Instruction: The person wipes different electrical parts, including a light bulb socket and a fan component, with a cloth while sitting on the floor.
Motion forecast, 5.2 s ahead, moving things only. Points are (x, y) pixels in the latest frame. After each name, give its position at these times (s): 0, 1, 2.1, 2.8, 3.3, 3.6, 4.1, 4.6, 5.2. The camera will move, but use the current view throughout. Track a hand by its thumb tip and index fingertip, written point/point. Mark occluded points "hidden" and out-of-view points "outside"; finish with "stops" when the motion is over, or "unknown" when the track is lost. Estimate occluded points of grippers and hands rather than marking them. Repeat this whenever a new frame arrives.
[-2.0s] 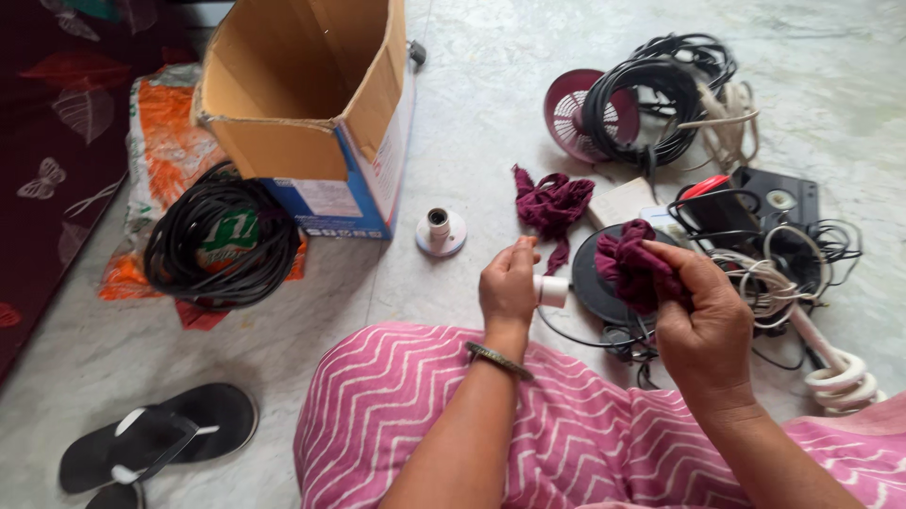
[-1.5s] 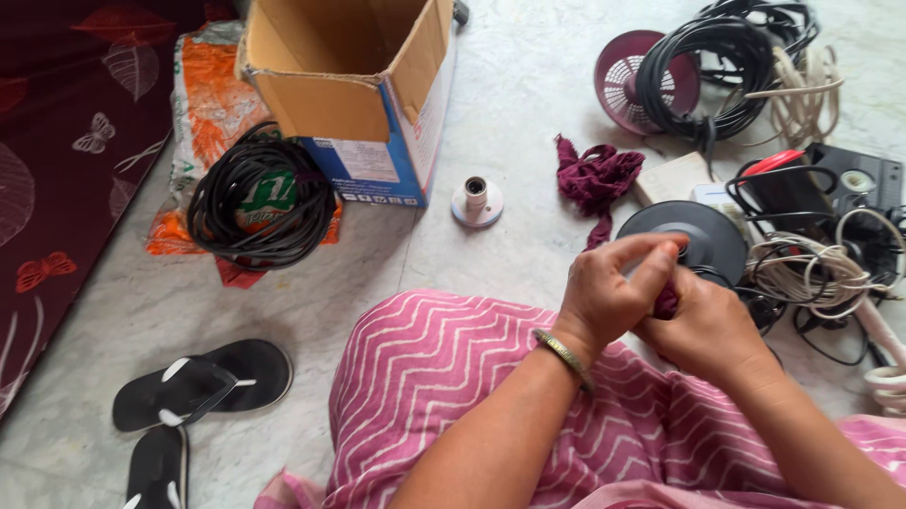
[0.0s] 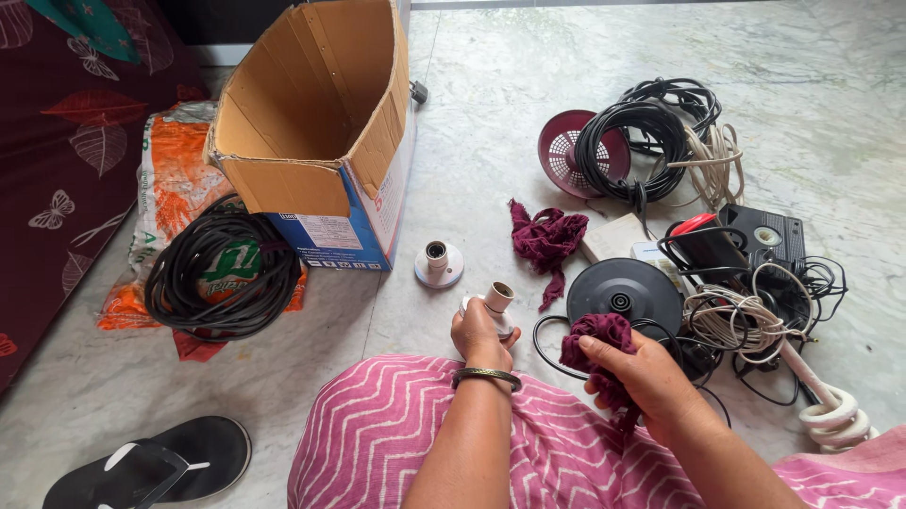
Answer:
white bulb socket: (493, 305) (460, 289) stops
maroon cloth: (600, 353) (602, 350) outside (663, 299) (631, 286) (620, 284) (625, 275) (667, 264) (633, 251)
black round base with power cord: (623, 301) (623, 301) (623, 301) (623, 301) (623, 301) (607, 305) (611, 297) (568, 265) (602, 268)
left hand: (481, 300)/(481, 298) (499, 294)/(474, 264) outside (537, 278)/(547, 256) (560, 281)/(560, 268) (571, 291)/(570, 273) (593, 266)/(585, 261) (547, 253)/(535, 234) (598, 276)/(601, 246)
right hand: (586, 339)/(583, 347) (590, 340)/(585, 342) outside (689, 320)/(650, 273) (638, 306)/(635, 283) (621, 309)/(621, 285) (640, 294)/(630, 273) (685, 278)/(678, 241) (647, 274)/(643, 223)

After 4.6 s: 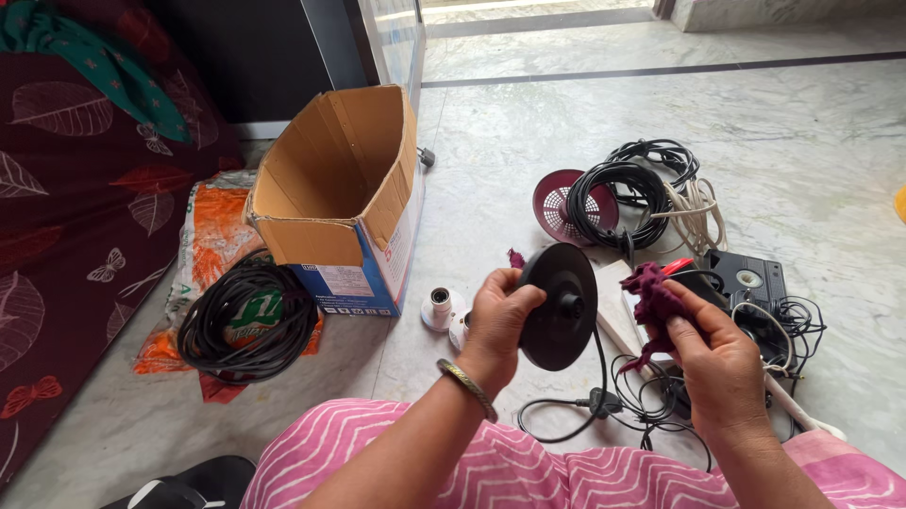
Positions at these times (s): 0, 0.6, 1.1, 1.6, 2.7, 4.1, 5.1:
maroon cloth: (654, 304) (616, 292) (588, 296) (579, 309) (570, 323) (636, 287) (571, 323)
black round base with power cord: (558, 305) (587, 319) (595, 320) (598, 310) (557, 283) (615, 335) (565, 286)
left hand: (541, 294)/(531, 278) (587, 315)/(587, 287) (582, 310)/(576, 282) (550, 279)/(569, 272) (508, 265)/(524, 259) (568, 297)/(580, 294) (519, 274)/(528, 270)
right hand: (671, 317)/(663, 283) (632, 313)/(622, 266) (611, 326)/(595, 281) (599, 355)/(570, 317) (588, 353)/(565, 326) (648, 308)/(647, 285) (592, 351)/(578, 325)

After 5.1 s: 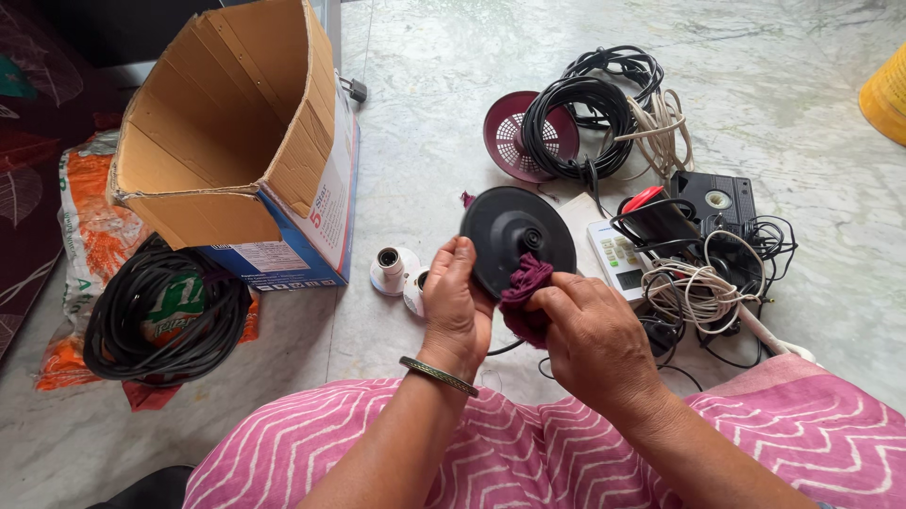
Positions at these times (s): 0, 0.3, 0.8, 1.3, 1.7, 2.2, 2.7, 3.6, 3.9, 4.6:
maroon cloth: (527, 294) (553, 261) (659, 249) (541, 268) (571, 251) (570, 247) (612, 234) (583, 247) (611, 244) (546, 266)
black round base with power cord: (518, 245) (542, 241) (576, 262) (561, 262) (550, 265) (534, 259) (558, 260) (561, 283) (560, 248) (524, 231)
left hand: (463, 239)/(474, 232) (492, 235)/(505, 234) (538, 256)/(543, 242) (533, 296)/(538, 255) (527, 275)/(535, 245) (488, 241)/(513, 237) (524, 259)/(529, 247) (564, 293)/(559, 253) (544, 269)/(535, 231) (480, 234)/(492, 222)
right hand: (553, 322)/(535, 296) (562, 289)/(561, 248) (646, 239)/(618, 237) (591, 298)/(570, 261) (604, 292)/(586, 258) (596, 282)/(584, 254) (629, 267)/(613, 235) (611, 274)/(592, 237) (622, 267)/(610, 252) (573, 306)/(554, 278)

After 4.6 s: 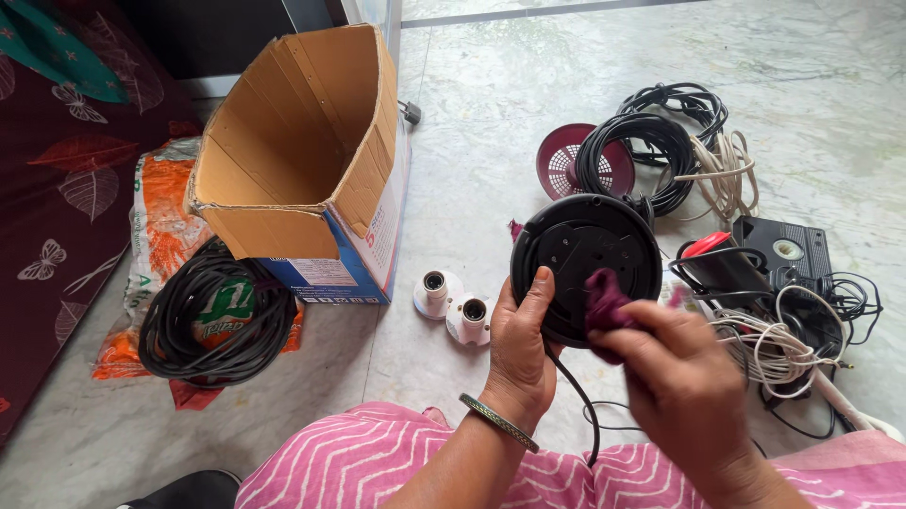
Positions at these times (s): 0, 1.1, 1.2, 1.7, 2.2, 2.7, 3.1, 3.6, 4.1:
maroon cloth: (609, 308) (758, 299) (672, 318) (637, 291) (619, 293) (687, 292) (729, 276) (664, 306) (641, 329)
black round base with power cord: (586, 270) (669, 279) (617, 291) (564, 282) (616, 341) (577, 278) (559, 278) (614, 390) (592, 332)
left hand: (540, 270)/(552, 258) (571, 279)/(580, 284) (561, 269)/(590, 280) (533, 263)/(553, 259) (611, 328)/(615, 307) (540, 268)/(544, 255) (505, 250)/(518, 246) (610, 359)/(610, 332) (590, 347)/(606, 336)
right hand: (635, 353)/(618, 323) (701, 295)/(721, 261) (637, 336)/(659, 284) (653, 331)/(637, 286) (652, 352)/(621, 292) (684, 310)/(673, 274) (739, 291)/(732, 255) (663, 337)/(648, 282) (671, 354)/(625, 304)

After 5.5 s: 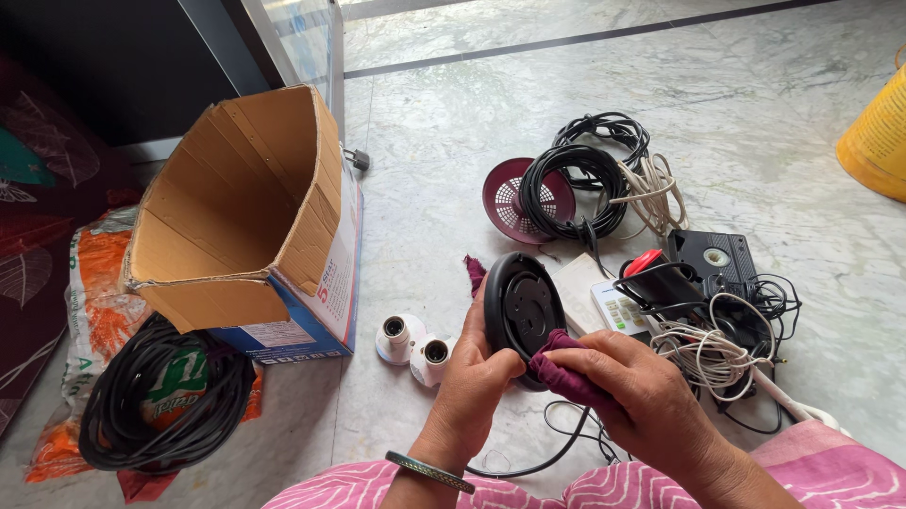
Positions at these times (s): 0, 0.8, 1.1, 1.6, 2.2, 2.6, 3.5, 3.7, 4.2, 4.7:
maroon cloth: (565, 370) (603, 359) (619, 343) (534, 402) (557, 372) (543, 379) (606, 359) (615, 347) (560, 385) (601, 384)
black round base with power cord: (525, 318) (549, 389) (550, 387) (553, 329) (547, 315) (538, 326) (516, 302) (534, 294) (478, 255) (338, 220)
left hand: (516, 365)/(495, 275) (538, 343)/(541, 312) (532, 336)/(532, 308) (505, 326)/(501, 298) (500, 347)/(493, 271) (504, 331)/(477, 291) (460, 291)/(480, 280) (477, 299)/(533, 291) (455, 282)/(505, 281) (302, 252)/(343, 233)
right hand: (579, 386)/(556, 355) (593, 358)/(593, 327) (596, 343)/(599, 316) (549, 430)/(523, 381) (566, 394)/(540, 352) (553, 399)/(537, 367) (574, 364)/(571, 337) (585, 345)/(589, 330) (547, 392)/(547, 390) (591, 388)/(583, 368)

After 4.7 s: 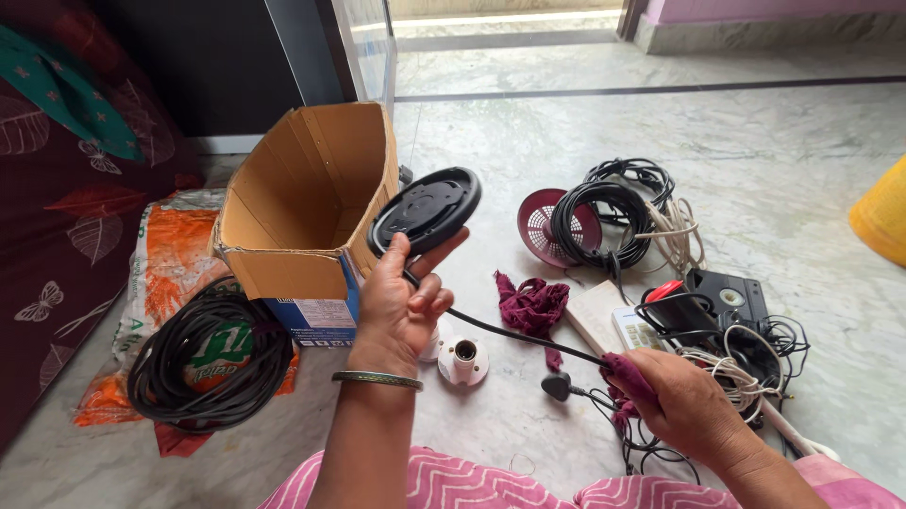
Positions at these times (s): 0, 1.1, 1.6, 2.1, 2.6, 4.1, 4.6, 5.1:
maroon cloth: (630, 383) (854, 334) (686, 337) (613, 372) (582, 384) (689, 343) (641, 329) (660, 335)
black round base with power cord: (425, 212) (545, 331) (550, 356) (538, 360) (571, 349) (548, 334) stops
left hand: (396, 233)/(427, 224) (511, 343)/(530, 352) (527, 364)/(542, 377) (564, 329)/(583, 342) (564, 326)/(582, 319) (589, 347)/(585, 321) (612, 363)/(605, 324) (609, 360)/(587, 321)
right hand: (621, 386)/(615, 369) (845, 339)/(876, 328) (687, 358)/(686, 335) (619, 430)/(611, 422) (606, 438)/(590, 429) (683, 329)/(686, 323) (644, 353)/(636, 321) (655, 341)/(661, 318)

